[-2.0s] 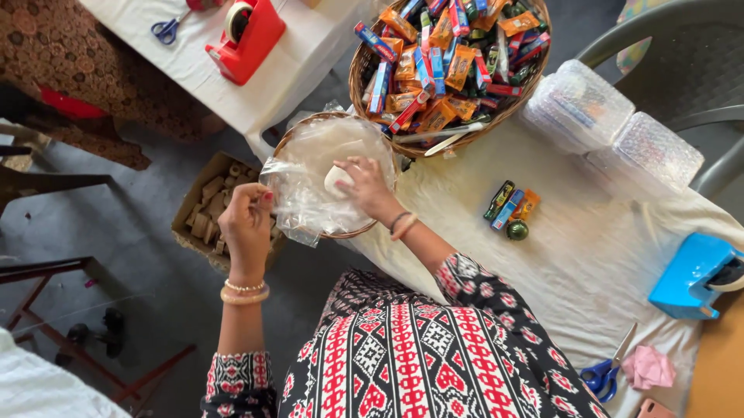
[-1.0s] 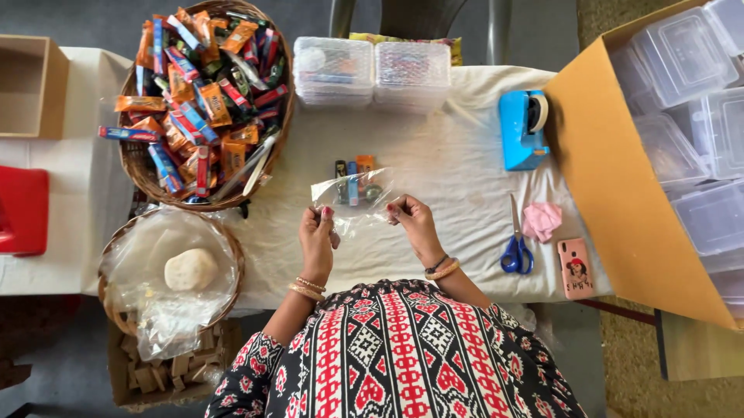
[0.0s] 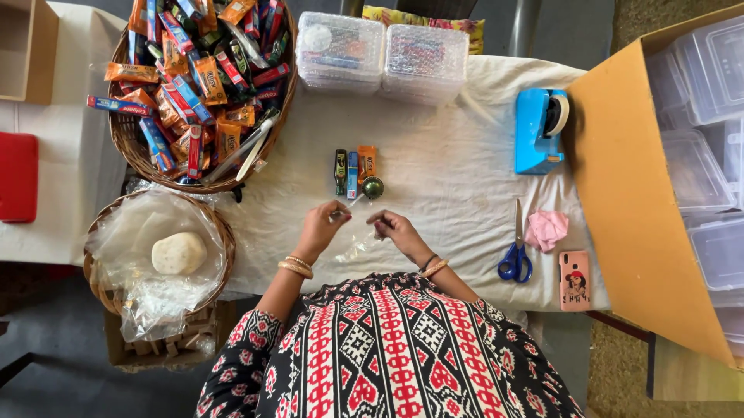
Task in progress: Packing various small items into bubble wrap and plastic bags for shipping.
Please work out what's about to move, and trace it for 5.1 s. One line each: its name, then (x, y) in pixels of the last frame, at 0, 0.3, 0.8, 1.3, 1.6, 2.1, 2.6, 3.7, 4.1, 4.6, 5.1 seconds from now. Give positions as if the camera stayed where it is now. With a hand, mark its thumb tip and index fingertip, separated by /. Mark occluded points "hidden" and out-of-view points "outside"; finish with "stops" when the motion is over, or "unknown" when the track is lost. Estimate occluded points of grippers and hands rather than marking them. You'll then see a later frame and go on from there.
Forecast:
clear plastic bag: (355, 230) (351, 226) (326, 207) (323, 197) (333, 191) (332, 190) (331, 189) (327, 189) (328, 188) (314, 183) (322, 188)
small dark green box: (339, 172) (339, 172) (340, 170) (361, 146) (378, 172) (385, 186) (385, 182) (359, 187) (349, 188) (342, 192) (335, 193)
left hand: (352, 220)/(346, 206) (340, 206)/(329, 206) (322, 205)/(318, 203) (326, 196)/(320, 193) (337, 191)/(331, 187) (334, 188)/(328, 184) (336, 189)/(327, 188) (335, 185)/(327, 183) (337, 174)/(331, 171) (310, 187)/(296, 172) (328, 217)/(318, 180)
right hand: (374, 224)/(368, 223) (370, 213)/(372, 217) (351, 177)/(335, 170) (362, 153)/(366, 143) (380, 173)/(388, 154) (384, 188)/(392, 163) (386, 182)/(397, 159) (371, 179)/(373, 169) (364, 181)/(365, 171) (357, 190)/(364, 182) (339, 199)/(353, 185)

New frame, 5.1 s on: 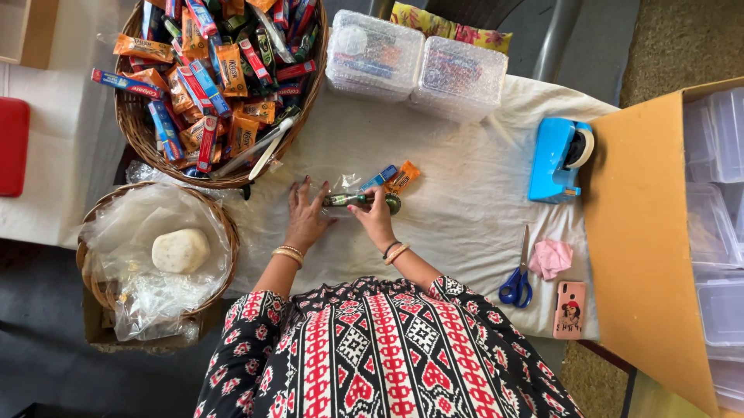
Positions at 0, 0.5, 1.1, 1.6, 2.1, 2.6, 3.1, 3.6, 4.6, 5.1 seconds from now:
small dark green box: (346, 200) (344, 201) (334, 209) (329, 206) (324, 207) stops
blue and red toothpaste box: (379, 179) (379, 179) (379, 179) (379, 179) (374, 177) (393, 191) (377, 195) (390, 192) stops
left hand: (334, 221)/(329, 183) (314, 198)/(314, 180) (305, 210)/(307, 182) (310, 205)/(307, 178) (306, 206)/(305, 175) (309, 204)/(304, 175) (309, 205)/(303, 175) (308, 205)/(302, 175) (312, 206)/(306, 181) (355, 209)/(362, 204)
right hand: (348, 205)/(365, 193) (365, 199)/(370, 193) (357, 203)/(362, 203) (357, 201)/(359, 199) (388, 180)/(386, 167) (411, 183)/(404, 184) (400, 186)/(391, 184) (412, 180)/(406, 182) (417, 174)/(423, 176) (415, 181)/(417, 182)

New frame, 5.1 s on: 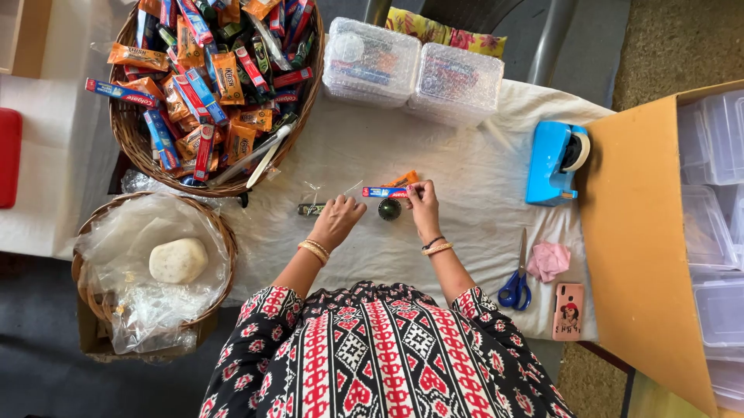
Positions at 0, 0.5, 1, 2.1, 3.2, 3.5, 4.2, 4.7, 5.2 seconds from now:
clear plastic bag: (327, 195) (331, 195) (331, 191) (343, 188) stops
small dark green box: (316, 209) (317, 205) (315, 204) (340, 201) stops
blue and red toothpaste box: (385, 192) (388, 195) (345, 189) (340, 189) (339, 190) stops
orange sachet: (403, 180) (403, 180) (403, 180) (401, 186) (390, 182) (392, 179) (360, 175) (353, 176) (344, 175)
left hand: (350, 214)/(357, 208) (347, 215)/(357, 206) (344, 218)/(353, 206) (321, 205)/(318, 182) (319, 214)/(315, 182) (319, 213)/(315, 181) (320, 214)/(313, 181) stops
right hand: (410, 186)/(413, 187) (411, 183)/(415, 185) (369, 185)/(369, 183) (407, 182)/(411, 167) (402, 176)/(399, 173) (403, 174)/(401, 171) (376, 173)/(385, 165) (371, 177)/(377, 165) (365, 173)/(377, 162)

